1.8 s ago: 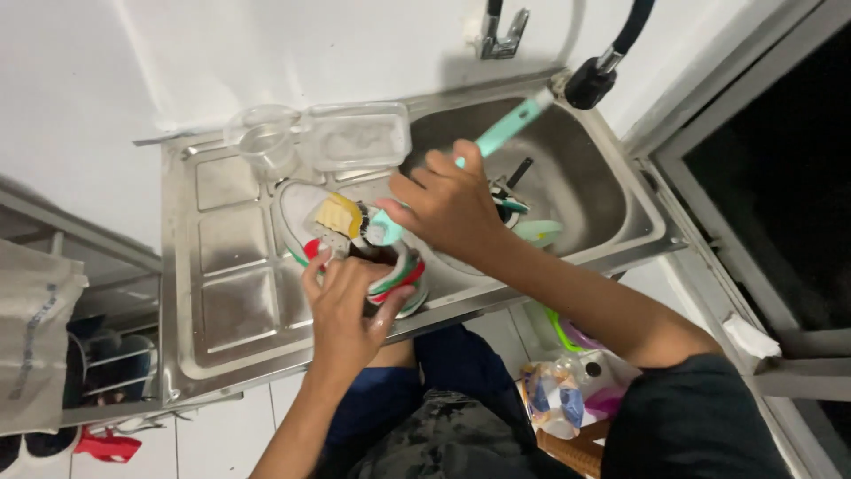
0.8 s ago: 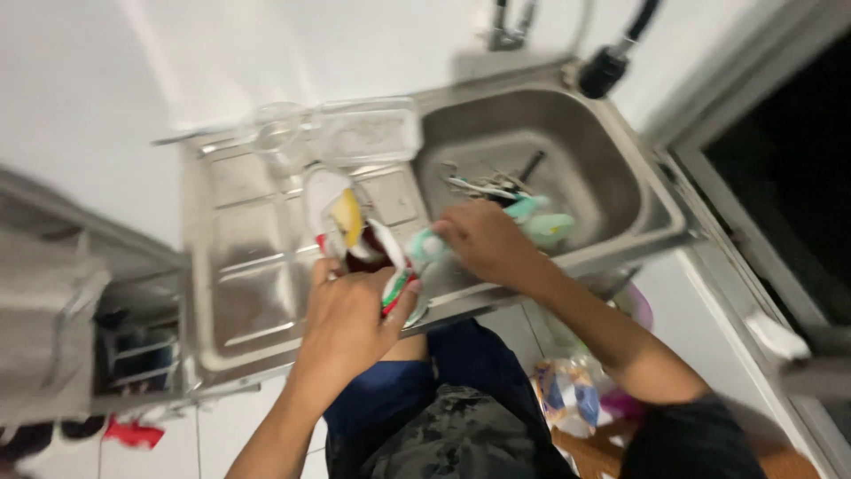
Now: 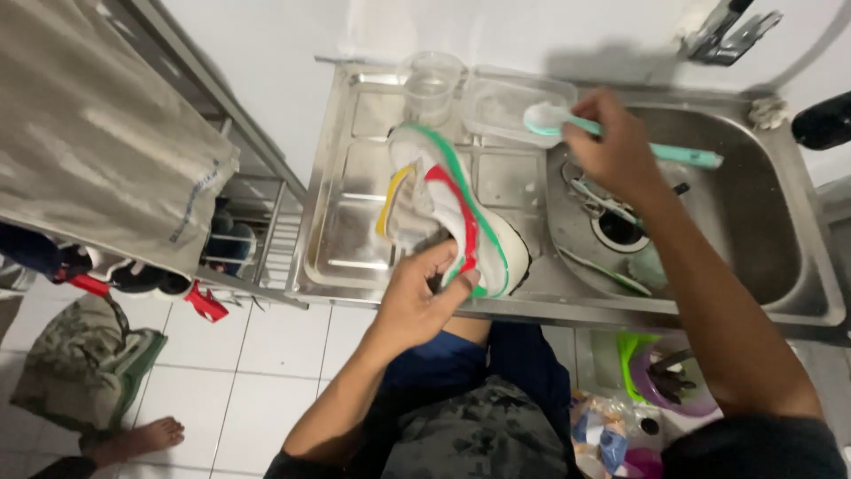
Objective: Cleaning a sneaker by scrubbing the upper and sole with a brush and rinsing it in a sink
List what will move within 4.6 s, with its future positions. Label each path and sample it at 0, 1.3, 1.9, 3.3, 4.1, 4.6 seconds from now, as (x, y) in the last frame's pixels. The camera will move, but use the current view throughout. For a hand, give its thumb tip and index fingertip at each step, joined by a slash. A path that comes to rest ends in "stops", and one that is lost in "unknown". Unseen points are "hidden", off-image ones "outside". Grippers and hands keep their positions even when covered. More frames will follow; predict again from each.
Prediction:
white sneaker with red and green trim: (455, 213) (462, 208) (451, 242) (462, 216) (467, 226) (485, 271)
mint green long-handled scrub brush: (618, 138) (572, 223) (575, 236) (539, 229) (562, 206) (615, 239)
left hand: (476, 275)/(476, 275) (474, 245)/(468, 279) (446, 279)/(476, 288) (456, 243)/(466, 222) (467, 237)/(471, 210) (440, 291)/(443, 288)
right hand: (565, 131)/(578, 112) (489, 324)/(508, 278) (552, 232)/(532, 229) (477, 271)/(483, 287) (507, 233)/(518, 252) (576, 200)/(579, 208)

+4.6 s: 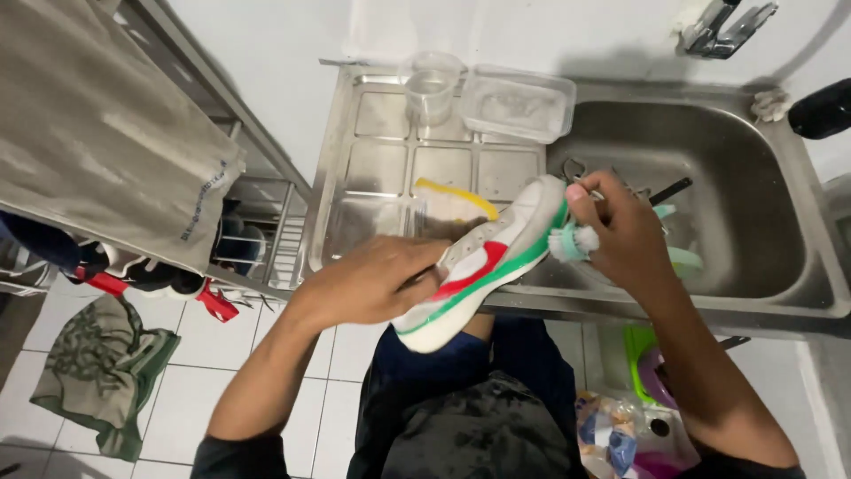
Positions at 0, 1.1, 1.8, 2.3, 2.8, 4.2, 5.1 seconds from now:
white sneaker with red and green trim: (481, 261) (482, 246) (480, 237) (483, 233) (480, 233) (478, 240) (464, 244)
mint green long-handled scrub brush: (612, 229) (564, 241) (550, 244) (551, 243) (560, 238) (639, 248) (618, 230)
left hand: (438, 280)/(441, 278) (490, 214)/(499, 232) (472, 216)/(495, 240) (475, 212)/(504, 231) (474, 212)/(505, 223) (466, 257)/(470, 248) (475, 213)/(482, 197)
right hand: (571, 191)/(575, 200) (489, 241)/(497, 256) (491, 229)/(499, 263) (486, 234)/(490, 250) (493, 223)/(503, 241) (570, 223)/(583, 223) (531, 248)/(536, 237)

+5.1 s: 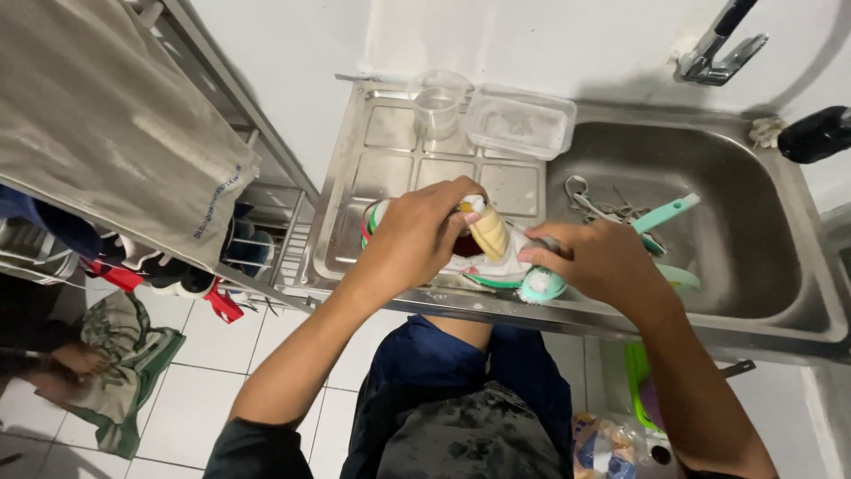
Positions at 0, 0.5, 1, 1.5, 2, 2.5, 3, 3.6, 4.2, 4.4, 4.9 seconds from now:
white sneaker with red and green trim: (463, 247) (449, 244) (452, 247) (443, 241) (443, 240) (443, 237) (445, 231) (448, 231) (451, 231) (447, 229) (454, 233)
mint green long-handled scrub brush: (612, 242) (552, 240) (590, 244) (609, 254) (625, 145) (608, 130) (549, 177) (567, 180) (552, 195) (537, 204) (560, 184)
left hand: (472, 217)/(480, 202) (452, 228)/(472, 213) (449, 279)/(427, 251) (448, 241)/(449, 227) (467, 224)/(446, 218) (471, 210)/(428, 224) (477, 209)/(460, 230) (473, 202)/(457, 223) (480, 211)/(462, 234) stops
right hand: (527, 256)/(534, 246) (486, 249)/(500, 241) (533, 245)/(520, 223) (560, 220)/(562, 243) (572, 134)/(585, 98) (567, 121)/(587, 147) (506, 232)/(515, 224) (521, 216)/(547, 219) (512, 246)/(531, 237) (494, 255)/(513, 255) (511, 241)/(525, 228)

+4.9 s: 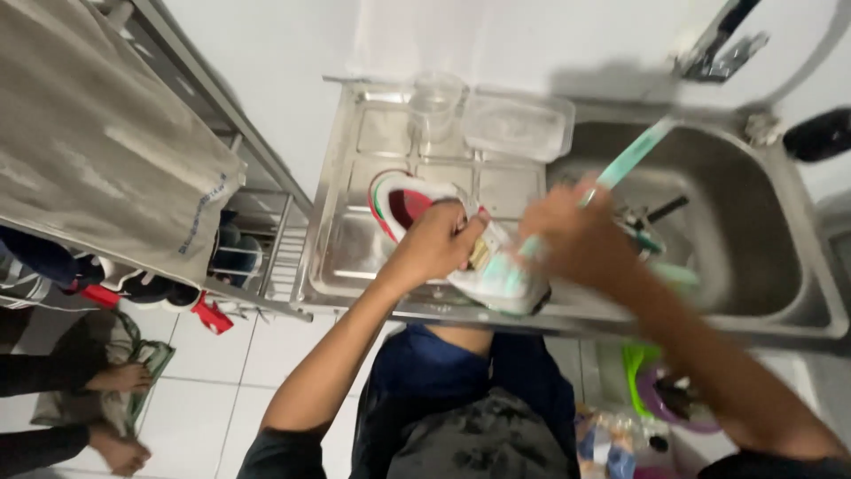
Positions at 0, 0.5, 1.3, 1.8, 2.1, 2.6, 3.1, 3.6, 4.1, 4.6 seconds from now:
white sneaker with red and green trim: (456, 245) (457, 244) (457, 248) (508, 261) (528, 280) (547, 237) (585, 152) (679, 148) (636, 156) (704, 202)
mint green long-handled scrub brush: (578, 202) (595, 186) (583, 249) (611, 234) (615, 232) (656, 210) (664, 249) (634, 255) stops
left hand: (484, 220)/(465, 245) (485, 220)/(465, 250) (454, 230)/(465, 233) (501, 220)/(519, 234) (539, 194)/(540, 235) (521, 213)/(535, 215) (583, 138)/(553, 94) (627, 137)/(626, 143) (620, 149)/(617, 158) (699, 177)/(706, 189)
right hand: (517, 253)/(529, 238) (518, 217)/(546, 212) (506, 289)/(537, 284) (527, 287)/(557, 255) (518, 279)/(553, 273) (615, 198)/(641, 193) (607, 242)/(601, 232) (676, 153)/(668, 141) (734, 129)/(739, 125) (751, 137)/(762, 139)

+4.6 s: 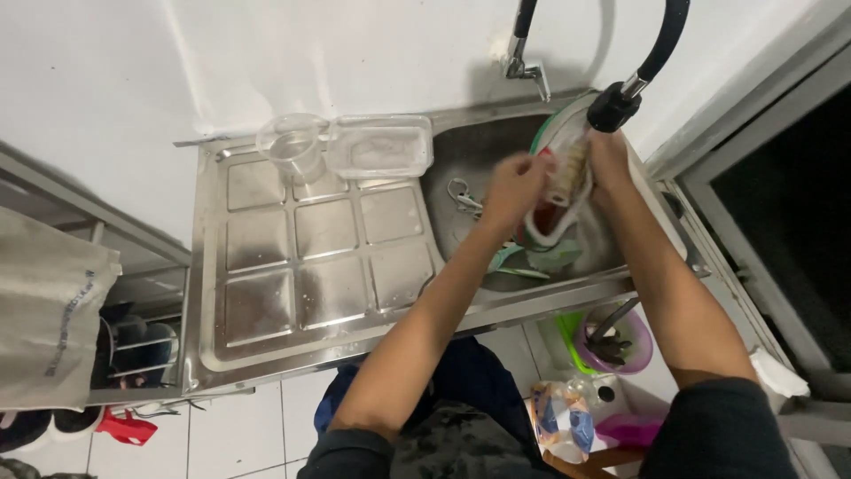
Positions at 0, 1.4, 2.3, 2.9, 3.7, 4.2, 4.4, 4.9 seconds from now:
white sneaker with red and green trim: (561, 176) (563, 192) (544, 197) (560, 189) (546, 177) (563, 184) (570, 174) (547, 162)
left hand: (545, 157)/(555, 165) (560, 142)/(545, 144) (556, 150)/(554, 172) (555, 184)/(547, 192) (545, 165)/(543, 142) (548, 159)/(541, 158) (577, 145)/(575, 154) (523, 144)/(529, 144)
right hand: (579, 112)/(591, 111) (566, 161)/(584, 119) (575, 125)/(598, 101) (613, 111)/(631, 111) (599, 114)/(567, 133) (593, 118)/(581, 144) (594, 112)/(568, 143) (567, 143)/(555, 158)

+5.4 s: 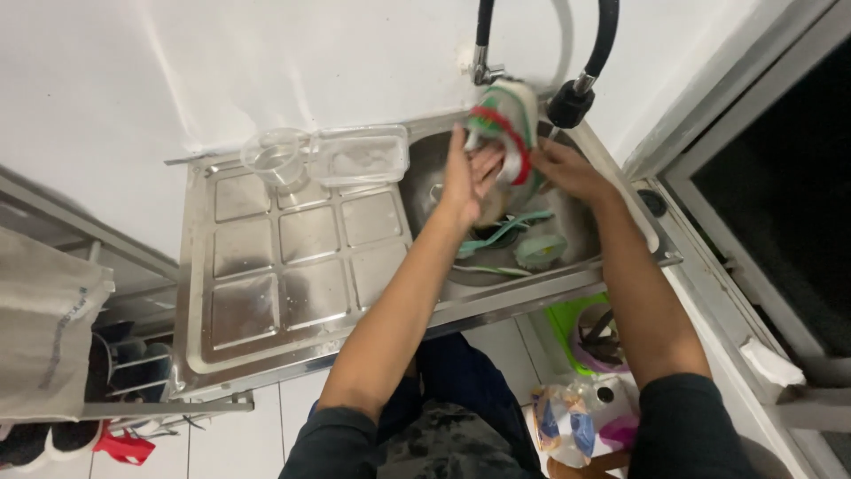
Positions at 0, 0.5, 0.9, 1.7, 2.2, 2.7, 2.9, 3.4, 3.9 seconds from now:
white sneaker with red and green trim: (505, 140) (523, 201) (529, 188) (532, 170) (543, 184) (539, 164) (534, 166) (515, 184) (501, 177)
left hand: (458, 124)/(487, 147) (540, 155)/(536, 151) (536, 179)/(524, 152) (547, 164)/(527, 133) (564, 224)/(554, 204) (555, 199)/(548, 188) (550, 204)/(541, 195) (493, 137)/(495, 161) (477, 133)/(484, 136)
right hand: (520, 147)/(531, 138) (545, 149)/(532, 184) (539, 133)/(541, 147) (534, 118)/(536, 120) (570, 108)/(538, 123) (580, 113)/(555, 126) (591, 96)/(551, 115) (541, 120)/(528, 126) (516, 164)/(519, 137)

